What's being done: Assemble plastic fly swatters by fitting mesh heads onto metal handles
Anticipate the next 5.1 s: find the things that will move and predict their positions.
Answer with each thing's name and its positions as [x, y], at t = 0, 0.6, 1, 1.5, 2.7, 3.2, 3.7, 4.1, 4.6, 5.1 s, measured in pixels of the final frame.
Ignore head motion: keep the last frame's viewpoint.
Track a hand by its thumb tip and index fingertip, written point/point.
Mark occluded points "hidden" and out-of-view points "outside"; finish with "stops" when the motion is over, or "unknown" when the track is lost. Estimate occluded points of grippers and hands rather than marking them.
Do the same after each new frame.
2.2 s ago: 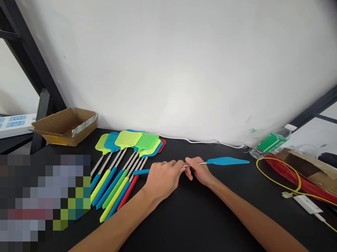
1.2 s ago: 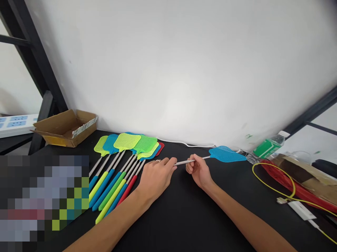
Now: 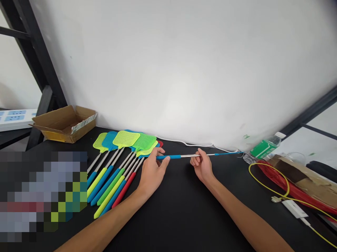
blue fly swatter with metal shaft: [194, 155] [191, 155] [189, 163] [185, 163] stops
left hand: [169, 157]/[165, 154] [156, 148]/[157, 158] [176, 158]/[170, 175] [170, 155]/[164, 172] [169, 154]/[165, 171] [172, 158]/[169, 170] [168, 152]/[165, 170] [170, 155]/[167, 168] [169, 154]/[165, 171] [170, 157]/[167, 171]
right hand: [198, 147]/[201, 160] [195, 149]/[197, 163] [190, 156]/[191, 174] [186, 157]/[189, 175] [185, 158]/[187, 174] [188, 156]/[192, 175] [184, 158]/[183, 174] [189, 156]/[186, 171] [190, 154]/[188, 174] [190, 155]/[188, 173]

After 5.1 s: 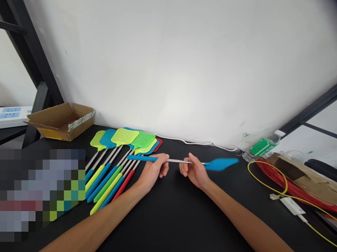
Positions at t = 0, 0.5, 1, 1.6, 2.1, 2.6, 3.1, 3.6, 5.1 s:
left hand: [169, 155]/[166, 169] [172, 157]/[170, 161] [171, 160]/[173, 159] [170, 152]/[170, 162] [181, 164]/[180, 176] [176, 158]/[173, 174] [174, 157]/[170, 173] [172, 158]/[167, 173] [176, 161]/[173, 174]
right hand: [189, 153]/[187, 171] [189, 153]/[187, 172] [189, 153]/[187, 171] [188, 153]/[186, 172] [185, 158]/[189, 182] [184, 157]/[191, 178] [183, 157]/[191, 177] [183, 158]/[190, 177] [181, 162]/[183, 179]

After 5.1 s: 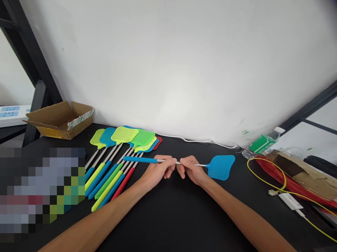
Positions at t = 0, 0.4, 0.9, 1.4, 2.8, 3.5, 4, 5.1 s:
left hand: [176, 159]/[172, 171] [177, 158]/[175, 171] [179, 163]/[182, 166] [175, 155]/[173, 168] [177, 158]/[173, 167] [172, 153]/[174, 165] [172, 153]/[177, 165] [180, 162]/[181, 166]
right hand: [180, 159]/[182, 176] [183, 158]/[184, 174] [183, 156]/[183, 176] [181, 157]/[176, 172] [180, 158]/[175, 170] [180, 159]/[175, 170] [180, 159]/[179, 170] [187, 154]/[182, 168]

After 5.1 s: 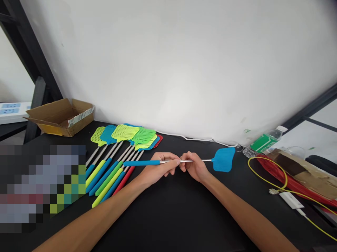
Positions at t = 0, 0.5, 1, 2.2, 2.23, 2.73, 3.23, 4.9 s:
blue fly swatter with metal shaft: [182, 161] [185, 164] [185, 164] [189, 164] [190, 164] [189, 163] [188, 163] [195, 160]
left hand: [181, 160]/[182, 165] [184, 165]/[184, 166] [184, 166]/[183, 165] [176, 156]/[181, 163] stops
right hand: [188, 152]/[183, 166] [183, 158]/[181, 175] [181, 159]/[187, 175] [180, 158]/[187, 174] [181, 158]/[187, 174] [181, 159]/[187, 174] [182, 158]/[187, 174] [190, 153]/[192, 166]

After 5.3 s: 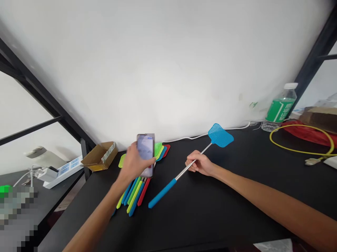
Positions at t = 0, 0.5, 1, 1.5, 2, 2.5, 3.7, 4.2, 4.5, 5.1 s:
blue fly swatter with metal shaft: [194, 161] [193, 160] [198, 154] [213, 139] [216, 137] [219, 137] [230, 128] [229, 137] [207, 152] [178, 162]
smartphone: [146, 154] [179, 134] [180, 137] [185, 154] [187, 154] [188, 152] [214, 157] [238, 153] [256, 151] [256, 151]
left hand: [161, 154]/[148, 141] [186, 137]/[173, 129] [187, 138]/[174, 133] [194, 152]/[185, 146] [197, 153]/[180, 146] [196, 164]/[179, 147] [229, 171]/[208, 148] unknown
right hand: [188, 157]/[197, 168] [189, 153]/[198, 163] [198, 144]/[204, 155] [211, 134]/[214, 141] [212, 133]/[216, 140] [213, 133]/[217, 139] [214, 121]/[214, 128] [227, 126]/[224, 138] [208, 142]/[207, 153] [173, 156]/[178, 166]

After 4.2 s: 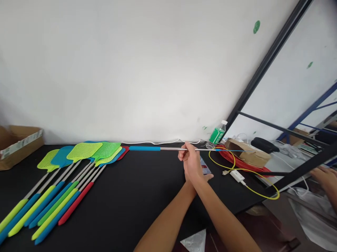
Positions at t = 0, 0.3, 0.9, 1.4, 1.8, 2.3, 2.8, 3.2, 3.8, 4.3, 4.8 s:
blue fly swatter with metal shaft: [186, 149] [166, 160] [136, 167] [136, 171] [137, 167] [137, 169] [139, 169] [141, 170] [135, 167] [132, 157] [132, 156]
smartphone: [189, 164] [200, 163] [200, 163] [200, 163] [200, 163] [200, 163] [200, 163] [200, 163] [200, 163] [197, 160] [178, 153]
right hand: [186, 140]/[183, 149] [169, 150]/[166, 160] [132, 160]/[134, 171] [131, 165]/[131, 178] [136, 160]/[137, 172] [134, 163]/[132, 179] [134, 163]/[135, 180] [133, 165]/[132, 182] [128, 175]/[129, 177] [194, 165]/[208, 156] [176, 158]/[188, 149]

